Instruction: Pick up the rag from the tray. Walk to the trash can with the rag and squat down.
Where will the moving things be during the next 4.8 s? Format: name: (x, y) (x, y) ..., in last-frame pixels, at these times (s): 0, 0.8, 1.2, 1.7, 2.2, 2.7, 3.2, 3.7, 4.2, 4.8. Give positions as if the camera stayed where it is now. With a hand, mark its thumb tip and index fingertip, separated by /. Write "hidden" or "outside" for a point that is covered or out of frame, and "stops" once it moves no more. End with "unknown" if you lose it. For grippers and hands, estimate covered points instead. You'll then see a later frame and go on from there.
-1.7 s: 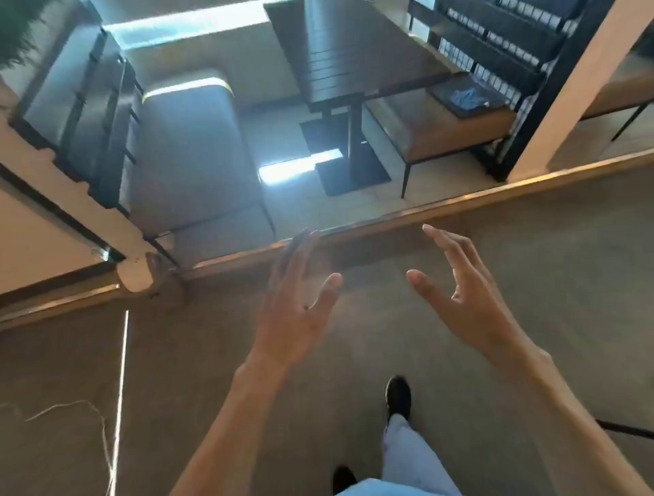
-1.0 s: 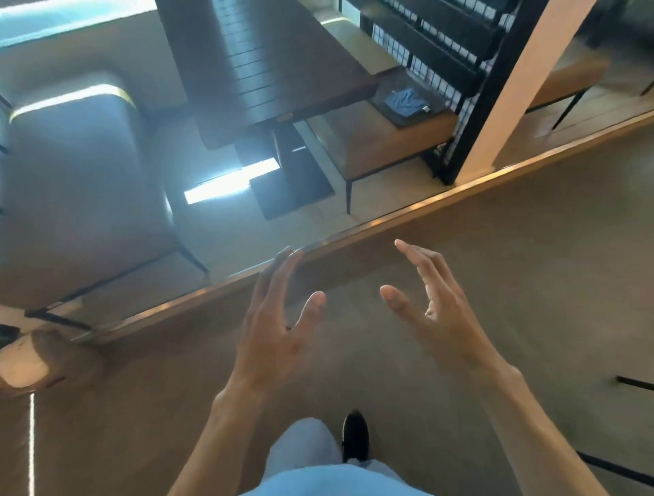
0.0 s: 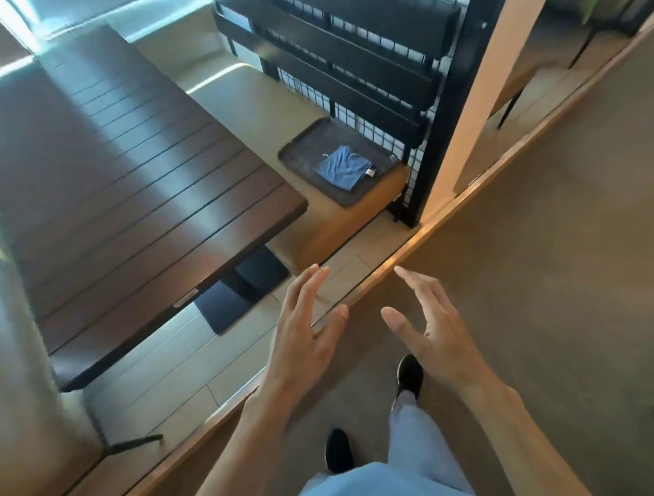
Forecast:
blue rag: (343, 168) (343, 168) (343, 168) (343, 168) (347, 168) (350, 139) (350, 48) outside (314, 56) (213, 283)
left hand: (347, 306)/(329, 266) (380, 138)/(363, 123) (341, 131)/(325, 120) (329, 157)/(314, 152) (328, 166)/(322, 166) (331, 143)/(330, 144) (320, 46)/(318, 48) outside (258, 54)/(257, 62) (125, 333)/(141, 329)
right hand: (387, 310)/(397, 265) (409, 118)/(406, 110) (361, 117)/(359, 111) (338, 142)/(337, 138) (345, 154)/(342, 153) (357, 128)/(351, 127) (354, 32)/(352, 34) outside (303, 30)/(301, 28) (189, 237)/(183, 241)

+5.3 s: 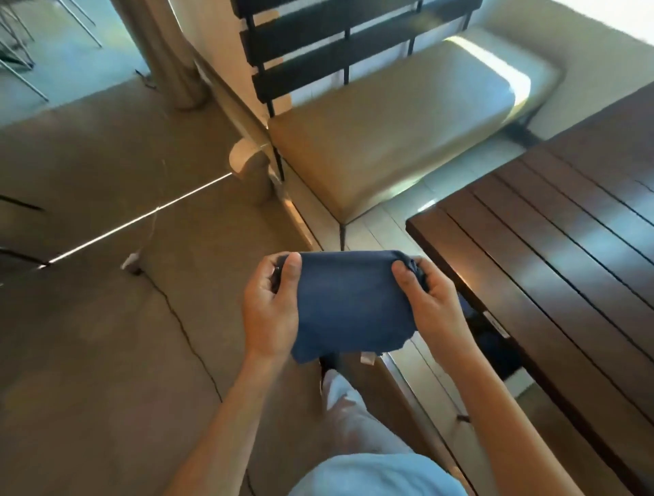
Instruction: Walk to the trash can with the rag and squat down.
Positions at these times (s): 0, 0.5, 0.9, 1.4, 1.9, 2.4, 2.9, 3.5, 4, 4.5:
blue rag: (349, 302) (252, 140) (192, 91) (132, 36) (150, 2) outside outside (124, 20) (122, 31) (155, 84)
left hand: (295, 255)/(302, 259) (210, 127)/(220, 134) (162, 83)/(172, 91) (120, 36)/(125, 38) (153, 10)/(159, 10) (173, 5)/(184, 4) (161, 16)/(170, 12) (135, 32)/(147, 48) (128, 37)/(139, 49) (169, 89)/(171, 96)
right hand: (398, 264)/(389, 268) (297, 131)/(290, 136) (239, 92)/(232, 96) (179, 50)/(177, 50) (171, 22)/(171, 29) outside (163, 15)/(164, 12) (132, 30)/(137, 32) (142, 46)/(144, 47) (175, 92)/(178, 91)

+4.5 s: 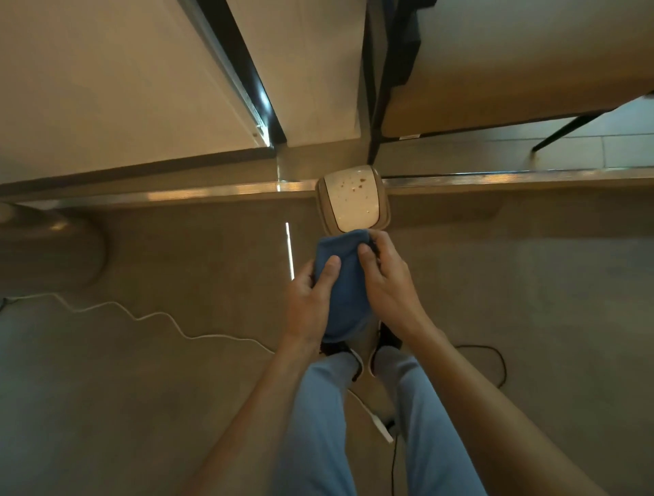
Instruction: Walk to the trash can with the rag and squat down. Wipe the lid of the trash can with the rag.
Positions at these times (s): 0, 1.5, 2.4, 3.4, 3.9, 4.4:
blue rag: (345, 284) (334, 204) (331, 209) (329, 189) (335, 213) (332, 208)
left hand: (336, 259)/(342, 262) (330, 214)/(331, 201) (334, 215)/(322, 200) (331, 189)/(322, 176) (340, 218)/(327, 203) (337, 215)/(325, 199)
right hand: (365, 245)/(354, 239) (363, 173)/(358, 167) stops

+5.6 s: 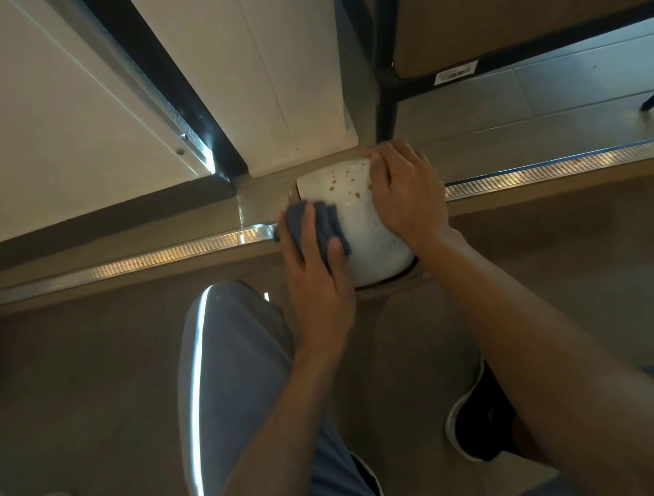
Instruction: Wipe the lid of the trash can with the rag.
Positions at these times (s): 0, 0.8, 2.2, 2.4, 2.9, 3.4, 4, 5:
blue rag: (318, 229) (310, 208) (307, 206) (304, 177) (310, 180) (305, 190) (310, 186) (305, 188)
left hand: (333, 240)/(308, 206) (321, 211)/(299, 184) (319, 213)/(300, 183) (302, 175)/(307, 161) (305, 182)/(315, 162) (298, 195)/(303, 173) (308, 193)/(310, 170) (301, 192)/(298, 168)

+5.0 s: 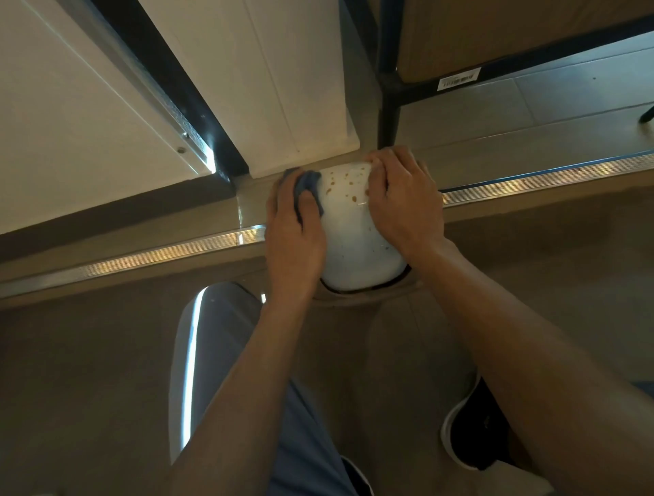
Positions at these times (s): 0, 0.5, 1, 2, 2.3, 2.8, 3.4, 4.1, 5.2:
blue rag: (306, 189) (304, 189) (309, 212) (304, 221) (307, 217) (310, 222) (313, 237) (301, 196) (318, 191)
left hand: (302, 193)/(300, 169) (306, 194)/(293, 166) (333, 227)/(312, 193) (326, 238)/(288, 199) (327, 236)/(305, 201) (316, 219)/(284, 193) (326, 248)/(289, 203) (301, 193)/(285, 174) (315, 193)/(313, 168)

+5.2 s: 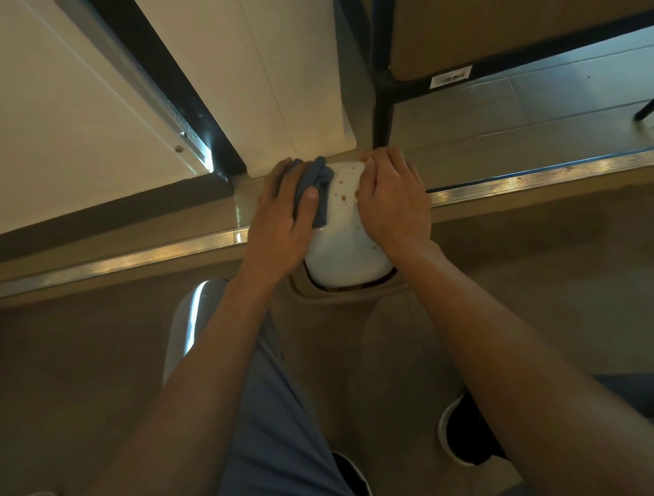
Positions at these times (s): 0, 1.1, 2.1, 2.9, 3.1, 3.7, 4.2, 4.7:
blue rag: (313, 187) (332, 164) (316, 187) (318, 187) (303, 169) (328, 180) (313, 184) (313, 165)
left hand: (310, 189)/(307, 165) (330, 158)/(327, 152) (312, 188)/(317, 163) (318, 199)/(318, 169) (297, 171)/(297, 158) (322, 182)/(328, 161) (307, 191)/(311, 169) (304, 163)/(311, 153)

